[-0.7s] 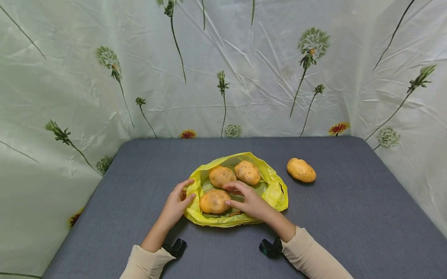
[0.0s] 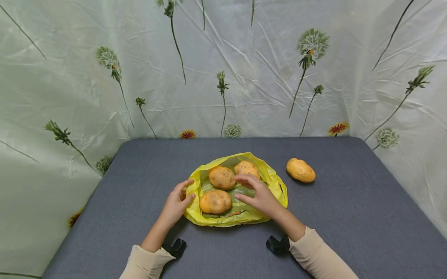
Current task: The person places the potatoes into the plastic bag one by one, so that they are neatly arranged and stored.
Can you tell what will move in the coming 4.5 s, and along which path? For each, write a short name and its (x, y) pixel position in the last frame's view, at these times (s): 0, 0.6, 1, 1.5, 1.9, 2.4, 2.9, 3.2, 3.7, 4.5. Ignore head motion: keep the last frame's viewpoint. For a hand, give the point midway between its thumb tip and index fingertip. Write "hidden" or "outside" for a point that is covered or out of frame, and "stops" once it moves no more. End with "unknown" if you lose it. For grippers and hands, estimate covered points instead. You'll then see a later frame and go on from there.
right hand: (233, 188) (252, 178) (268, 171) (287, 166) (301, 162) (307, 164) (307, 170) (306, 172) (306, 173) (307, 167)

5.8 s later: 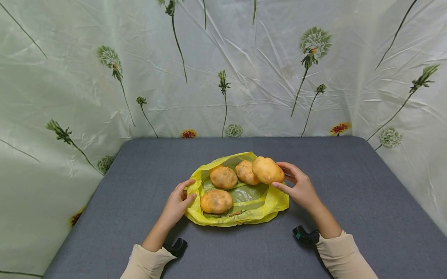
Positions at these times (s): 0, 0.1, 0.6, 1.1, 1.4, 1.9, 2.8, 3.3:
yellow potato: (267, 170) (265, 172) (251, 183) (247, 187) (247, 190) stops
right hand: (275, 175) (271, 177) (257, 186) (253, 190) (251, 192) (250, 193) (253, 190) (265, 179)

